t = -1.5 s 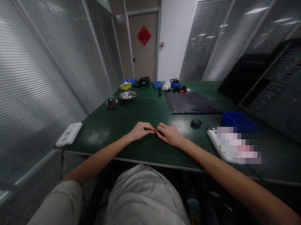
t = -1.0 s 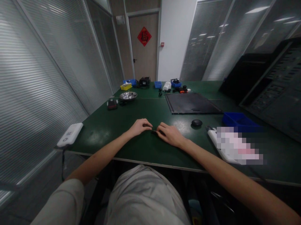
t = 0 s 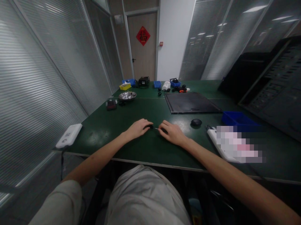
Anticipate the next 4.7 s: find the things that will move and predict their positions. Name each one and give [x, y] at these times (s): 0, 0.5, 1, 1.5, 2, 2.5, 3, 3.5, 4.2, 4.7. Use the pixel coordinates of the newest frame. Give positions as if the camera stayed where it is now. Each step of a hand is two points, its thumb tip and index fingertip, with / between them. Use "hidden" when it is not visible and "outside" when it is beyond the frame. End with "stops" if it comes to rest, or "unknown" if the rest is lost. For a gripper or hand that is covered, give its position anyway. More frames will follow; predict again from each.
small black plastic part: [150, 127] [99, 116] [98, 116] [96, 117] [96, 117] [96, 117] [96, 117] [96, 117] [96, 117] [142, 127]
left hand: [149, 128]/[153, 125] [99, 118]/[99, 116] [97, 117]/[99, 115] [94, 116]/[97, 115] [80, 152]/[88, 147] [75, 149]/[87, 140] [73, 146]/[85, 137] [73, 145]/[86, 134] [100, 117]/[99, 115] [142, 128]/[144, 125]

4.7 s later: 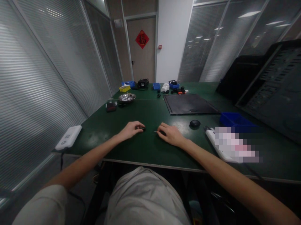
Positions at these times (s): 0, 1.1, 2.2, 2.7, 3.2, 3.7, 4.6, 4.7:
small black plastic part: [142, 128] [150, 131] [148, 128] [148, 130] [139, 122] [96, 119] stops
left hand: [142, 130]/[144, 126] [154, 133]/[155, 132] [153, 129]/[153, 127] [153, 134]/[154, 132] [138, 124]/[141, 121] [96, 118]/[97, 116] [95, 118]/[95, 119] [96, 118]/[95, 119]

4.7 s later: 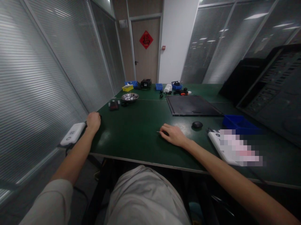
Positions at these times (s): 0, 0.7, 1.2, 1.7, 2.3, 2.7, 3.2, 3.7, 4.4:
small black plastic part: [101, 117] [147, 127] [153, 131] [152, 131] [153, 131] [153, 131] [151, 128] [152, 130] [101, 117]
left hand: [100, 116]/[99, 117] [147, 129]/[147, 128] [155, 134]/[157, 132] [156, 133]/[157, 132] [156, 133]/[157, 132] [157, 133]/[159, 133] [155, 129]/[156, 130] [156, 134]/[157, 132] [106, 117]/[106, 114]

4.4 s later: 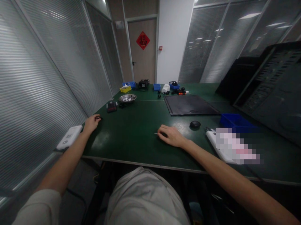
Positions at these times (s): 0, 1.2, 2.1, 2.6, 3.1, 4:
small black plastic part: [98, 119] [96, 119] [117, 119] [150, 131] [149, 131] [149, 129]
left hand: [103, 119]/[103, 116] [97, 119]/[97, 118] [120, 120]/[119, 120] [154, 135]/[155, 133] [153, 135]/[154, 133] [154, 132]/[154, 130]

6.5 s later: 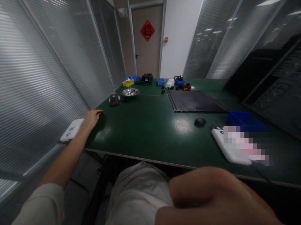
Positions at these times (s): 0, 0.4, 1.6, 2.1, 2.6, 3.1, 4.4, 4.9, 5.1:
small black plastic part: [101, 113] [100, 113] [101, 115] [101, 114] [100, 114] [100, 113] [153, 127] [153, 125] [153, 124]
small black-handled screwdriver: hidden [183, 138] [172, 121] [172, 122] [172, 122] [172, 122] [167, 128] stops

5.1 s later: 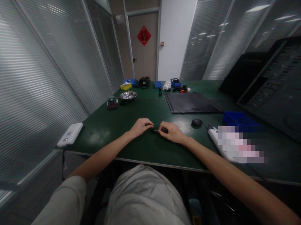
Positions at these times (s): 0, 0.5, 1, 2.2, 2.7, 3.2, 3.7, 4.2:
small black plastic part: [150, 126] [149, 128] [140, 121] [98, 117] [99, 118] [103, 118] [150, 127] [150, 127]
left hand: [154, 127]/[155, 127] [153, 132]/[155, 130] [139, 123]/[142, 120] [98, 118]/[101, 117] [98, 118]/[99, 118] [105, 118]/[106, 118] [155, 131]/[155, 129] [154, 130]/[155, 129]

